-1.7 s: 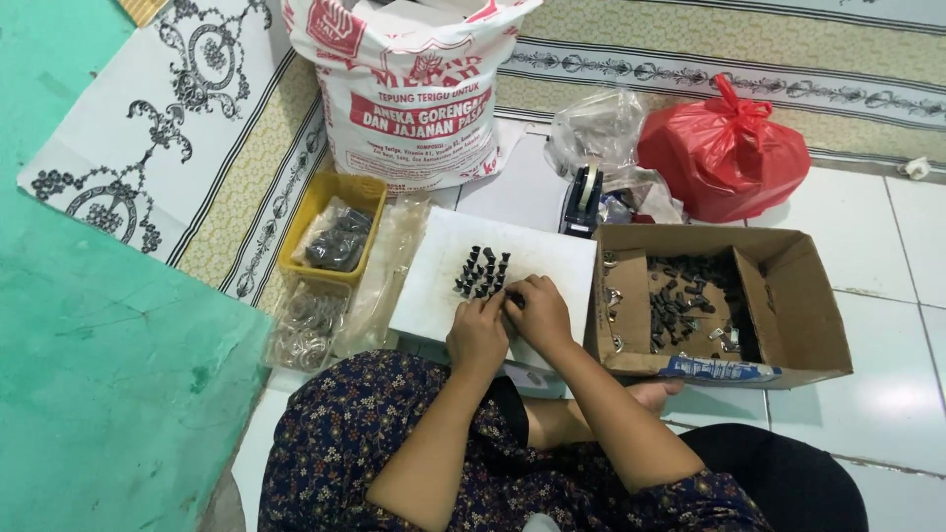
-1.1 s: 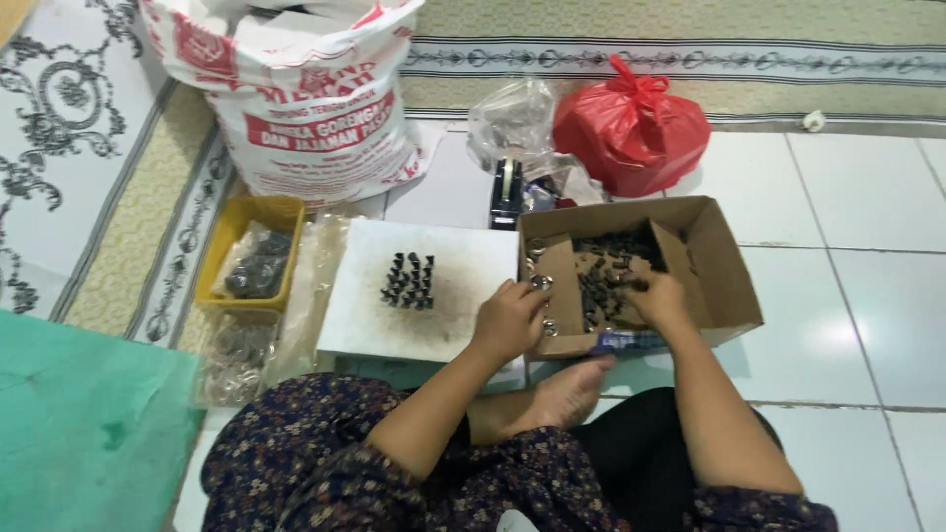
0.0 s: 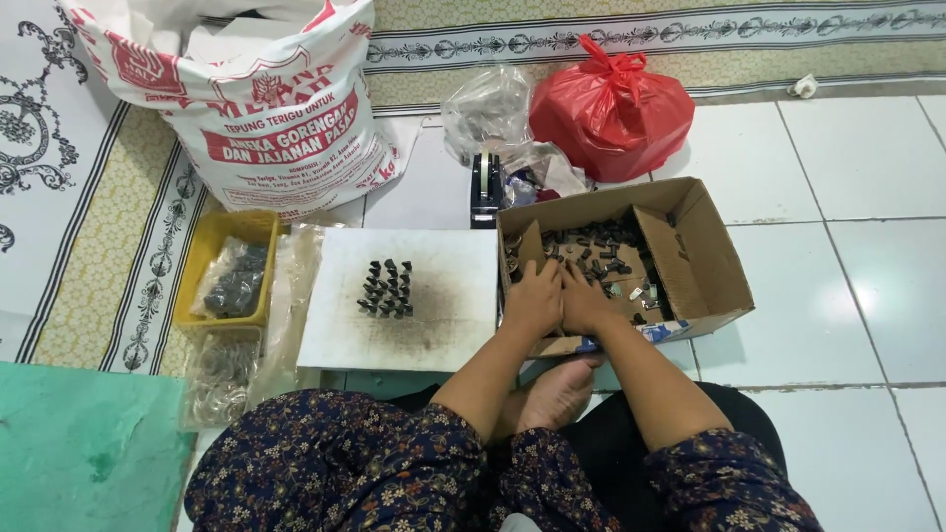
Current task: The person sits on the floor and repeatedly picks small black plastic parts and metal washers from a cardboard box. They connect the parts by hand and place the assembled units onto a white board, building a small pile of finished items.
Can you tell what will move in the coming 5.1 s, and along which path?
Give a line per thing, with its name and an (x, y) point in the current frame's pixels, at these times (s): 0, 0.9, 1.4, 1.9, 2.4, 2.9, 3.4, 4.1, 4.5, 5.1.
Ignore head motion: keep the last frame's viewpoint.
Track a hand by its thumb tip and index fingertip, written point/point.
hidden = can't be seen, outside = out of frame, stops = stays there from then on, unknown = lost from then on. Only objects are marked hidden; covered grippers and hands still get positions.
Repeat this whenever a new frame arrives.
small black plastic part: hidden hidden hidden hidden hidden hidden hidden hidden (575, 279) (554, 293)
left hand: (555, 288)/(553, 281) (550, 304)/(550, 304) (555, 286)/(568, 264) (551, 287)/(559, 276) (551, 298)/(548, 310) (564, 276)/(569, 271) (561, 280)/(569, 265) (569, 305)/(574, 292) (586, 280)/(578, 263) (574, 299)/(566, 287)
right hand: (546, 322)/(544, 279) (586, 326)/(588, 273) (602, 289)/(605, 261) (605, 289)/(600, 270) (601, 282)/(593, 260) (588, 280)/(592, 265) (597, 276)/(596, 259) (590, 295)/(594, 288) (594, 282)/(595, 270) (572, 287)/(573, 281)

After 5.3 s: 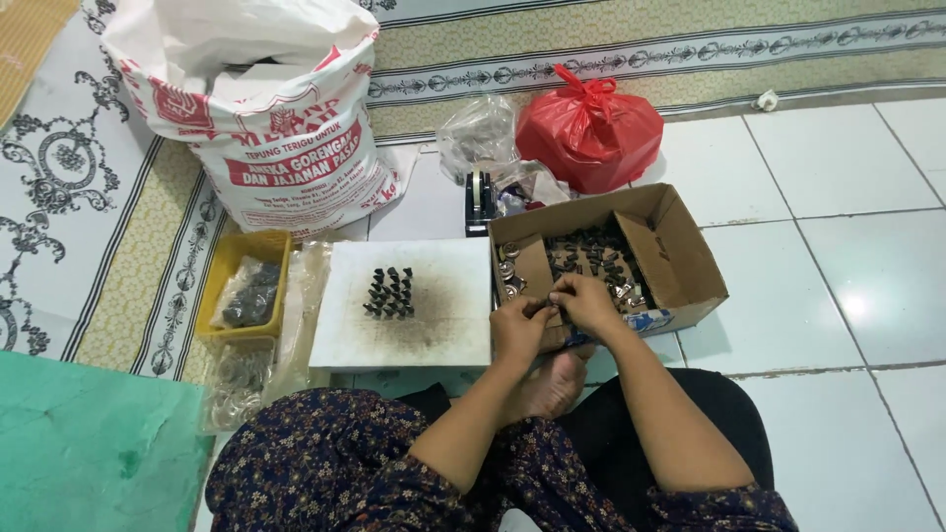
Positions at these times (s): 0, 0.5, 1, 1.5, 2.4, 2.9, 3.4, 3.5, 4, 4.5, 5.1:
small black plastic part: (538, 304) (521, 332) (512, 321) (509, 326) (510, 344) (477, 326) (402, 301) (401, 299) hidden hidden hidden
slim black plastic piece: hidden hidden (527, 314) (527, 322) (519, 345) (484, 321) (435, 294) (430, 294) (452, 292) (613, 288) (599, 284)
left hand: (551, 308)/(544, 303) (540, 333)/(535, 325) (512, 326)/(509, 318) (509, 329)/(507, 321) (507, 345)/(507, 342) (472, 325)/(472, 323) (405, 309)/(405, 299) (401, 311)/(403, 299) (407, 309)/(416, 298) (569, 319)/(577, 317) (582, 320)/(579, 312)
right hand: (550, 296)/(551, 294) (579, 278)/(577, 276) (524, 322)/(525, 307) (525, 325)/(514, 314) (514, 342)/(511, 336) (477, 339)/(479, 323) (427, 302)/(427, 294) (423, 299)/(420, 291) (447, 301)/(441, 287) (616, 297)/(611, 286) (590, 292)/(590, 299)

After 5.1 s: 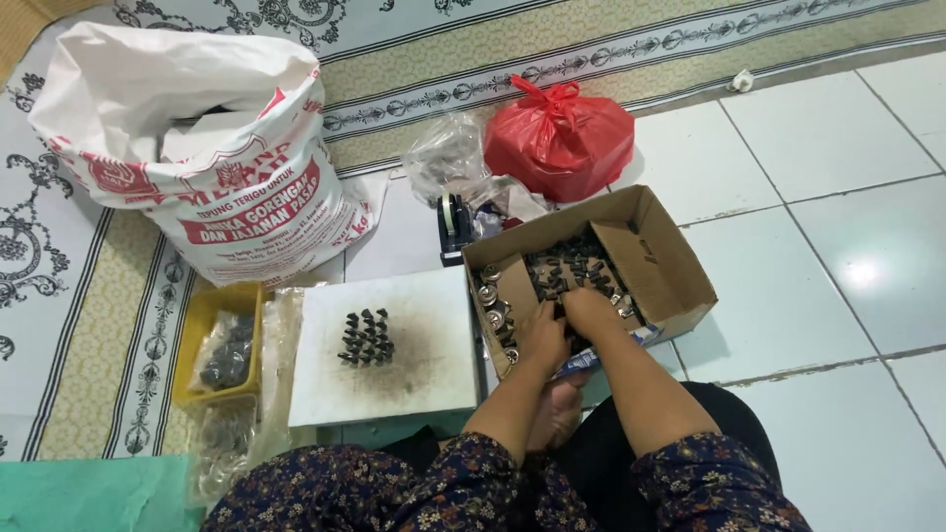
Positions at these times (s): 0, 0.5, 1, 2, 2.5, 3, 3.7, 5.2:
small black plastic part: hidden (545, 317) (526, 333) (515, 330) (508, 328) (505, 328) (519, 339) (371, 341)
slim black plastic piece: (580, 298) (564, 297) (556, 303) (536, 317) (531, 317) (527, 322) (530, 337) (402, 332)
left hand: (568, 337)/(565, 328) (554, 320)/(545, 301) (538, 339)/(521, 314) (521, 337)/(516, 327) (513, 330)/(508, 322) (513, 332)/(508, 324) (522, 340)/(516, 332) (370, 361)/(375, 327)
right hand: (574, 305)/(575, 312) (555, 307)/(560, 296) (539, 325)/(544, 319) (523, 329)/(530, 314) (523, 323)/(520, 308) (524, 327)/(518, 317) (525, 345)/(526, 334) (396, 338)/(395, 329)

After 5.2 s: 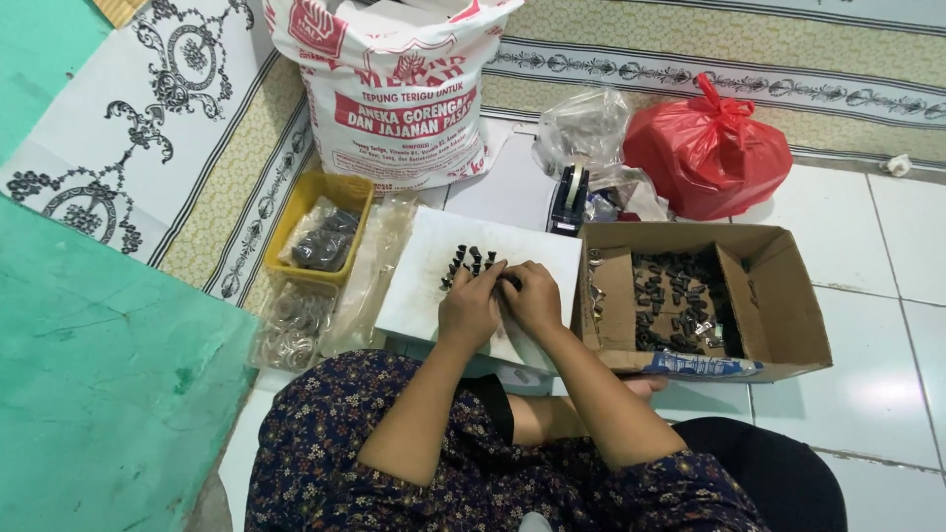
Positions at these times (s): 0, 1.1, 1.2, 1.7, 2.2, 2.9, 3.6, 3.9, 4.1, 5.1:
small black plastic part: hidden hidden hidden hidden (640, 301) (576, 339) (555, 348) (556, 353) (554, 354) (490, 269)
slim black plastic piece: (511, 279) hidden hidden hidden hidden (589, 343) (571, 347) (566, 356) (565, 358) (510, 266)
left hand: (488, 294)/(504, 265) (663, 332)/(660, 329) (650, 329)/(648, 324) (655, 326)/(649, 313) (647, 307)/(646, 300) (572, 346)/(570, 337) (556, 354)/(552, 346) (548, 357)/(551, 347) (551, 359)/(553, 350) (481, 277)/(499, 250)
right hand: (504, 283)/(504, 274) (658, 315)/(659, 314) (656, 314)/(659, 314) (663, 319)/(660, 310) (648, 303)/(660, 290) (582, 336)/(583, 334) (566, 348)/(565, 342) (566, 356)/(562, 349) (560, 355)/(559, 351) (504, 270)/(503, 261)

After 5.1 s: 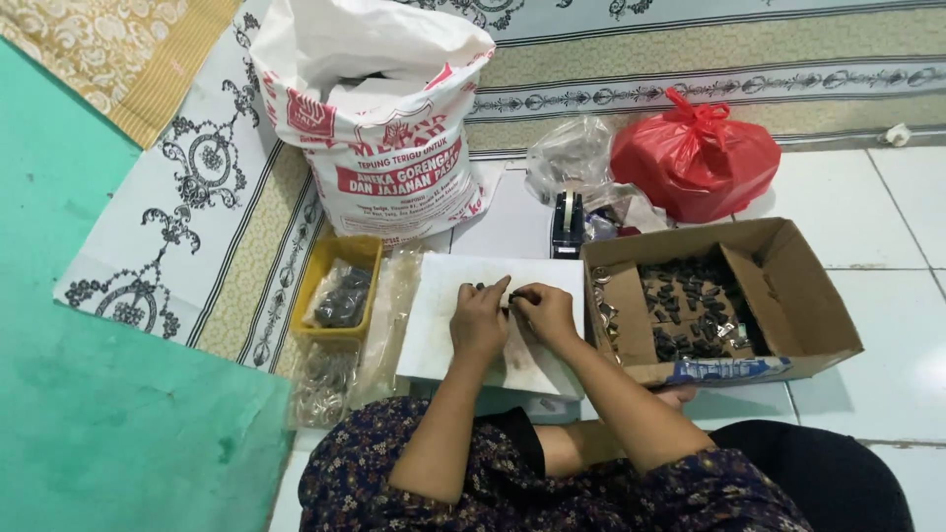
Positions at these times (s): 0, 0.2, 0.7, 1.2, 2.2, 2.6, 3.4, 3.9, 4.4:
small black plastic part: hidden hidden hidden hidden (662, 312) (652, 313) (605, 336) (595, 357) (590, 363)
slim black plastic piece: (523, 296) (517, 294) (598, 275) hidden hidden hidden hidden hidden hidden
left hand: (495, 311)/(507, 282) (497, 312)/(508, 278) (518, 301)/(524, 269) (662, 335)/(670, 323) (679, 314)/(665, 306) (660, 319)/(657, 315) (605, 342)/(602, 334) (593, 362)/(591, 352) (593, 366)/(589, 357)
right hand: (518, 300)/(516, 292) (512, 298)/(508, 289) (590, 291)/(585, 271) (686, 327)/(691, 324) (672, 305)/(677, 298) (660, 311)/(661, 306) (613, 332)/(613, 323) (605, 362)/(603, 358) (595, 363)/(597, 359)

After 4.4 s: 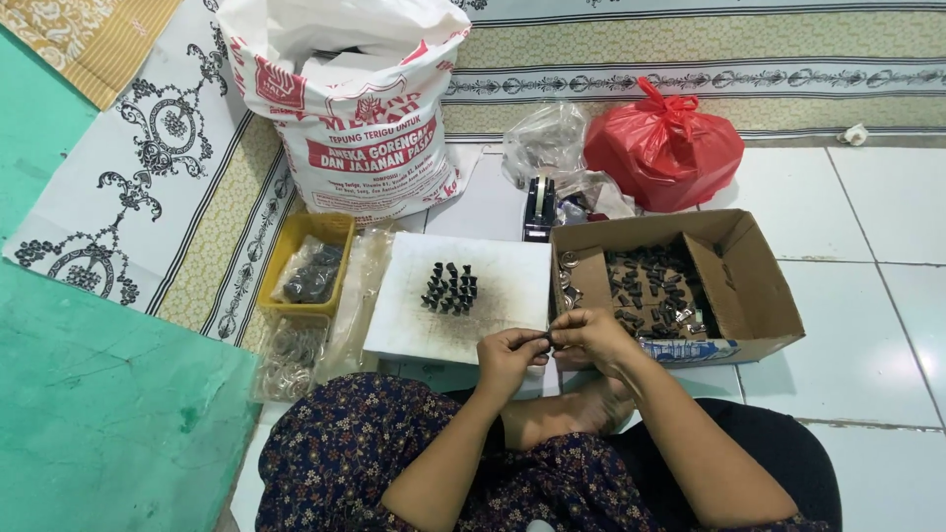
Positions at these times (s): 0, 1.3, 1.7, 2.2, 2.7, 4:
small black plastic part: (544, 338) (475, 266) hidden hidden hidden hidden
small black plastic part: hidden hidden hidden hidden (623, 294) (581, 301)
slim black plastic piece: hidden (501, 264) (650, 269) hidden hidden (609, 298)
left hand: (547, 341)/(544, 333) (472, 280)/(483, 253) (580, 292)/(587, 282) (625, 329)/(615, 330) (627, 304)/(622, 290) (592, 312)/(584, 302)
right hand: (548, 338)/(551, 335) (498, 272)/(493, 258) (642, 274)/(641, 262) (630, 313)/(629, 311) (634, 289)/(638, 285) (600, 297)/(603, 291)

